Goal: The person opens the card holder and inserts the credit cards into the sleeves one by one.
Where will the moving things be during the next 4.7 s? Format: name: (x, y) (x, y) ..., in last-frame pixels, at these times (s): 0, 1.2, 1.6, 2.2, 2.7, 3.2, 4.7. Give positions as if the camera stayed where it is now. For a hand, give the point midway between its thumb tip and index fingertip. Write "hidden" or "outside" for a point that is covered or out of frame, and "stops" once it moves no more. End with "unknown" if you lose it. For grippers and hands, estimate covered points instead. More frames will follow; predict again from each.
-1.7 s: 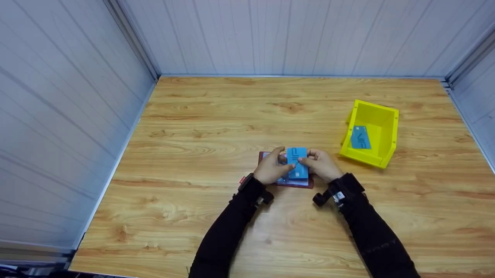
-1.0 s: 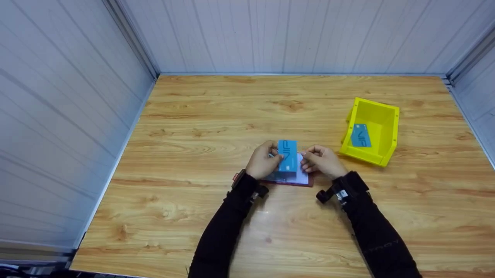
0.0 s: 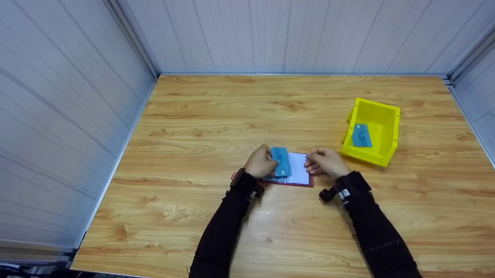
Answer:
blue VIP credit card: (281, 162) (290, 167) (294, 167) stops
left hand: (273, 159) (282, 158) (285, 158) (287, 163) (287, 157) (283, 164) (283, 164)
right hand: (304, 155) (304, 156) (304, 156) (303, 155) (303, 155) (304, 156) (368, 99)

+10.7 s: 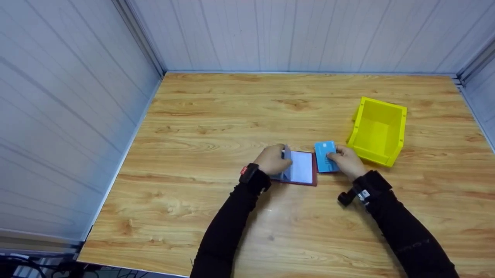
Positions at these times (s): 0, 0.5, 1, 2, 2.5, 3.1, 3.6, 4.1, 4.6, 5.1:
blue VIP credit card: (285, 162) (276, 163) (277, 163) (276, 164) (276, 164) (273, 163) hidden hidden hidden hidden
blue VIP credit card: (326, 157) (322, 153) (306, 157) (295, 164) (298, 167) (290, 163) (285, 164) (280, 164) stops
left hand: (286, 154) (269, 158) (267, 160) (265, 159) (268, 160) (267, 160) (269, 161) (272, 160) (268, 161) (266, 159)
right hand: (325, 149) (321, 149) (309, 153) (298, 161) (300, 163) (293, 159) (291, 160) (287, 161) (291, 157) (312, 153)

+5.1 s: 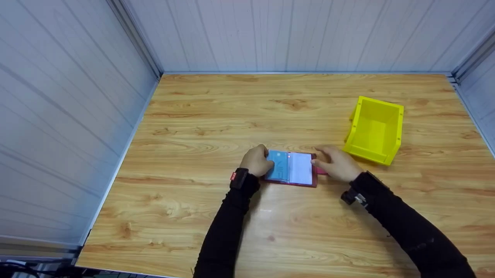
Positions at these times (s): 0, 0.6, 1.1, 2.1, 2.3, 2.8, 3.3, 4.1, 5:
red card holder with snap strap: (289, 168) (290, 168) (289, 167) (303, 166) stops
left hand: (265, 160) (270, 158) (269, 155) (299, 161) (305, 166) (308, 173) (300, 172) stops
right hand: (311, 153) (317, 164) (314, 164) (314, 164) (314, 164) (316, 165) (326, 171) (315, 164) (304, 164)

